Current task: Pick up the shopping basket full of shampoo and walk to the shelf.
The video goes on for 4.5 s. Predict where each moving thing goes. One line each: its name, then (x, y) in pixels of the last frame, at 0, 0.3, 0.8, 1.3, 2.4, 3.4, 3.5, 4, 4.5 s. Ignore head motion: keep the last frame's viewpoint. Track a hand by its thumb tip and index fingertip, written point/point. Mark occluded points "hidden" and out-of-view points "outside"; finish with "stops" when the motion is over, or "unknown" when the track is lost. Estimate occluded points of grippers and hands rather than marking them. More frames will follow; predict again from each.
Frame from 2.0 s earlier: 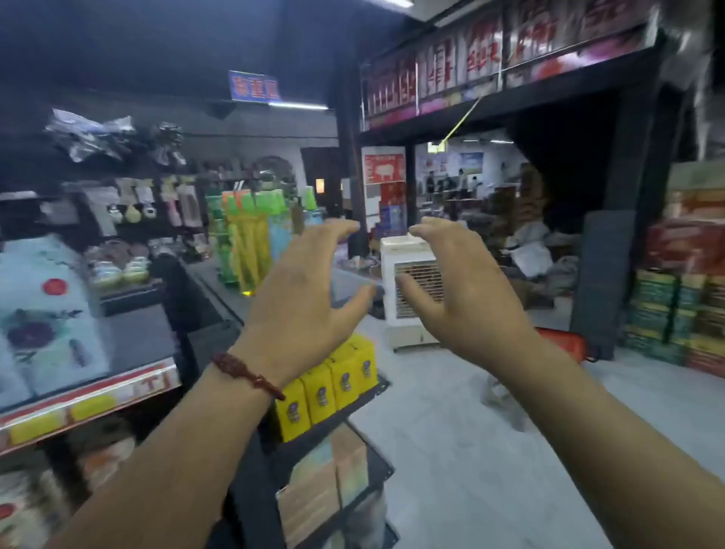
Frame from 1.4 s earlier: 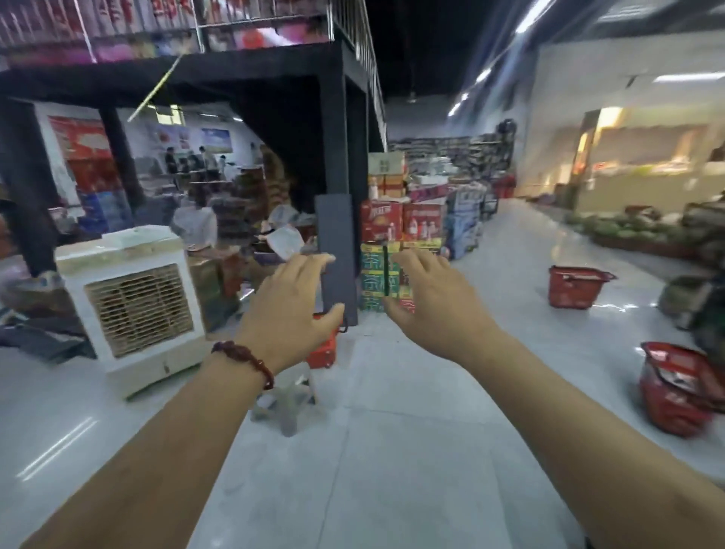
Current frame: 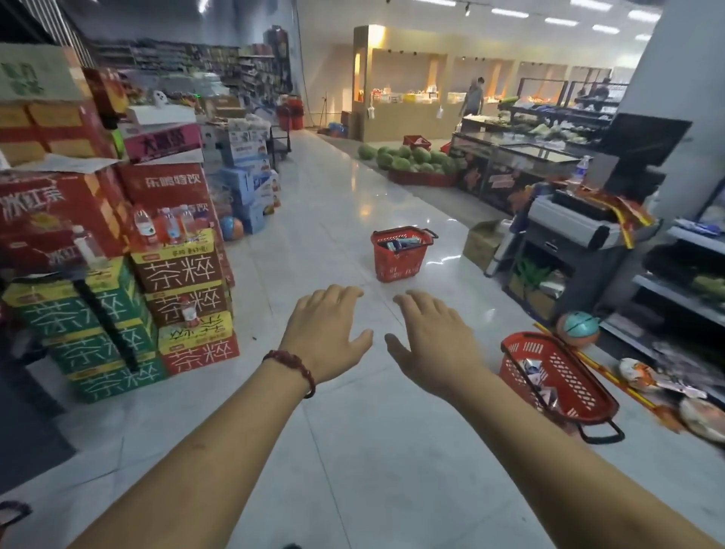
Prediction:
red shopping basket: (400, 254) (400, 254) (400, 254) (400, 254) (400, 254) (399, 253) (398, 250) (378, 223) (331, 221)
mint green shampoo bottle with gold cap: hidden hidden hidden (393, 247) (393, 247) (393, 245) (392, 242) (378, 217) (342, 221)
dark blue Clear shampoo bottle: hidden hidden hidden hidden (402, 206) (400, 234) (399, 231) (383, 205) (347, 201)
dark blue Clear shampoo bottle: hidden hidden hidden hidden (394, 202) (389, 230) (387, 226) (366, 203) (328, 200)
dark blue Clear bottle with lime label: hidden hidden hidden hidden (410, 210) (410, 233) (408, 229) (386, 199) (340, 188)
dark blue Clear bottle with lime label: hidden hidden hidden hidden (408, 206) (407, 225) (405, 221) (380, 191) (333, 177)
dark blue Clear bottle with lime label: hidden hidden hidden hidden (411, 212) (412, 235) (411, 231) (392, 200) (347, 190)
left hand: (373, 328)/(361, 290) (357, 234)/(350, 218) (389, 199)/(383, 193) (394, 184)/(388, 182) (392, 207)/(385, 210) (380, 237)/(376, 241) (379, 233)/(376, 237) (366, 214)/(360, 220) (347, 212)/(339, 219)
right hand: (387, 333)/(399, 299) (378, 235)/(390, 220) (407, 196)/(418, 190) (415, 185)/(422, 181) (418, 210)/(420, 209) (420, 232)/(422, 232) (418, 227)/(420, 227) (392, 192)/(388, 191) (335, 184)/(323, 181)

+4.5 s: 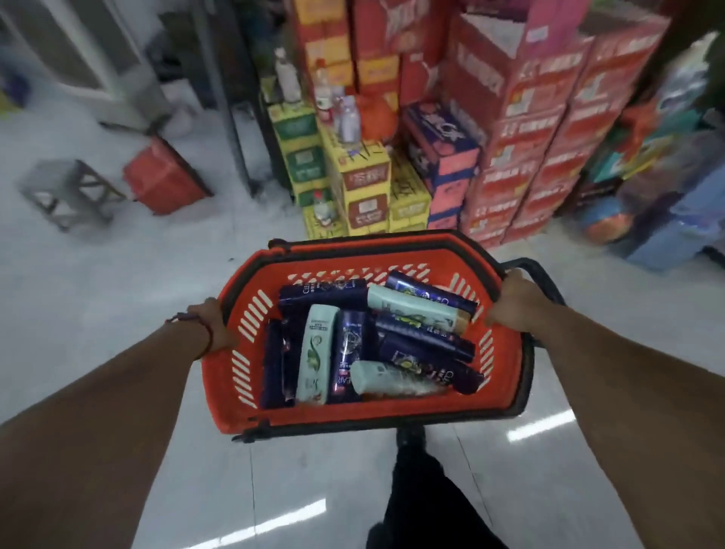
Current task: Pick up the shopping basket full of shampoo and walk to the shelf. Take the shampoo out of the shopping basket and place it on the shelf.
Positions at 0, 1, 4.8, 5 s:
red shopping basket: (367, 336) (10, 245) outside outside
mint green shampoo bottle with gold cap: (316, 353) outside outside outside
dark blue Clear shampoo bottle: (348, 355) outside outside outside
dark blue Clear shampoo bottle: (324, 294) outside outside outside
dark blue Clear bottle with lime label: (424, 334) outside outside outside
dark blue Clear bottle with lime label: (432, 292) outside outside outside
dark blue Clear bottle with lime label: (429, 362) (6, 199) outside outside
left hand: (246, 343)/(222, 322) outside outside outside
right hand: (474, 320)/(506, 286) (6, 157)/(16, 144) outside outside

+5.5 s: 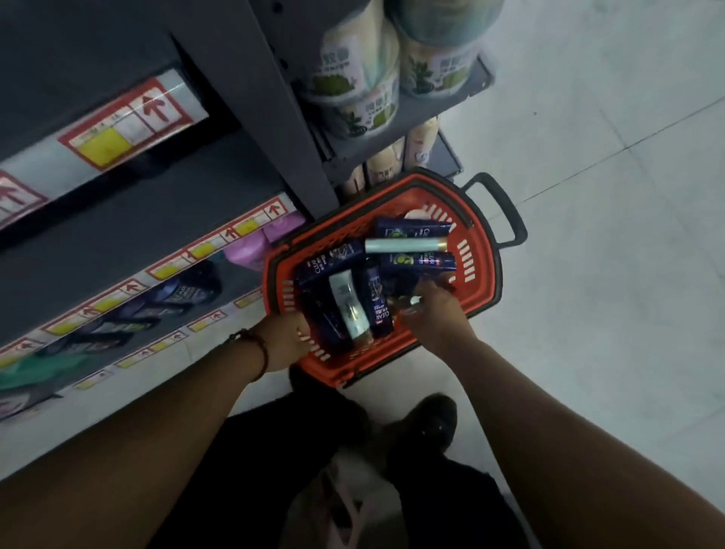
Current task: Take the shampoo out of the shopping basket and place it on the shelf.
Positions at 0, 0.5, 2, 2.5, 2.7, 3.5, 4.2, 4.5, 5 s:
mint green shampoo bottle with gold cap: (351, 307) (351, 307) (354, 318) (325, 295) (305, 278) (210, 279) (25, 320) outside outside
dark blue Clear shampoo bottle: (376, 299) (376, 299) (374, 299) (385, 279) (376, 293) (276, 294) (47, 376) outside outside
left hand: (310, 339)/(310, 335) (322, 314)/(326, 301) (334, 302)/(359, 295) (312, 311)/(315, 287) (298, 312)/(282, 276) (201, 315)/(207, 300) outside outside outside
right hand: (403, 313)/(410, 297) (379, 296)/(388, 277) (370, 311)/(380, 297) (369, 295)/(387, 275) (368, 274)/(376, 272) (284, 295)/(284, 287) (62, 395)/(59, 358) outside outside

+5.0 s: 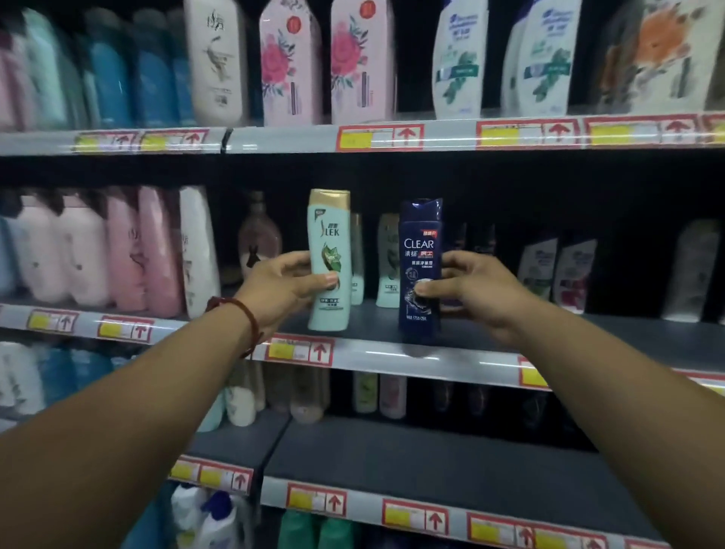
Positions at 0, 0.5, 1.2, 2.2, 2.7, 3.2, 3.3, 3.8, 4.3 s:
mint green shampoo bottle with gold cap: (330, 260) (346, 263) (347, 262) (349, 261) (347, 262) (353, 261) stops
dark blue Clear shampoo bottle: (420, 269) (416, 273) (445, 269) (456, 266) stops
left hand: (334, 280)/(330, 260) (343, 278)/(341, 265) (348, 281)/(341, 270) (351, 299)/(341, 287) (354, 296)/(331, 290) (456, 331)/(436, 299) (513, 347)/(488, 312) outside outside
right hand: (416, 292)/(419, 269) (412, 288)/(413, 272) (439, 284)/(443, 274) (443, 293)/(461, 288) (441, 302)/(461, 296) (527, 319)/(531, 288) (573, 344)/(571, 304) outside outside

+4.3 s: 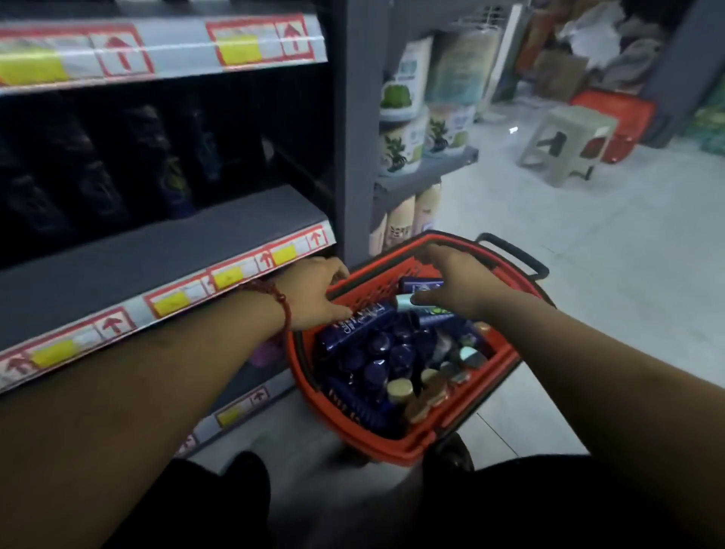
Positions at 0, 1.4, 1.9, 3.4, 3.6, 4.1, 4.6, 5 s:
dark blue Clear shampoo bottle: (357, 326) (378, 323) (354, 306) (60, 162) outside hidden hidden outside
dark blue Clear bottle with lime label: (439, 316) (436, 314) (456, 308) (193, 80) outside hidden outside outside
left hand: (351, 312)/(345, 275) (362, 344)/(355, 333) (362, 277)/(349, 285) (76, 161)/(94, 121) outside unknown
right hand: (413, 300)/(417, 261) (442, 336)/(434, 307) (444, 321)/(435, 300) (245, 151)/(238, 126) outside/(7, 8) outside outside outside

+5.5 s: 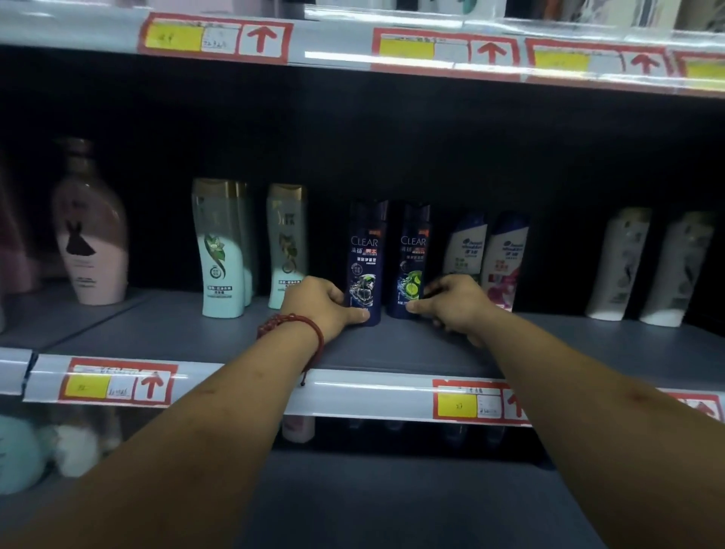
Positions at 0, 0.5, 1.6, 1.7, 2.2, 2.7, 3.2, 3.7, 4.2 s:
left hand: (369, 310)/(345, 307) (372, 309)/(343, 308) (463, 371)/(439, 318) (554, 422)/(518, 347) outside outside outside outside outside
right hand: (405, 305)/(422, 298) (401, 303)/(418, 300) (529, 364)/(541, 311) (608, 406)/(608, 337) outside outside outside outside outside

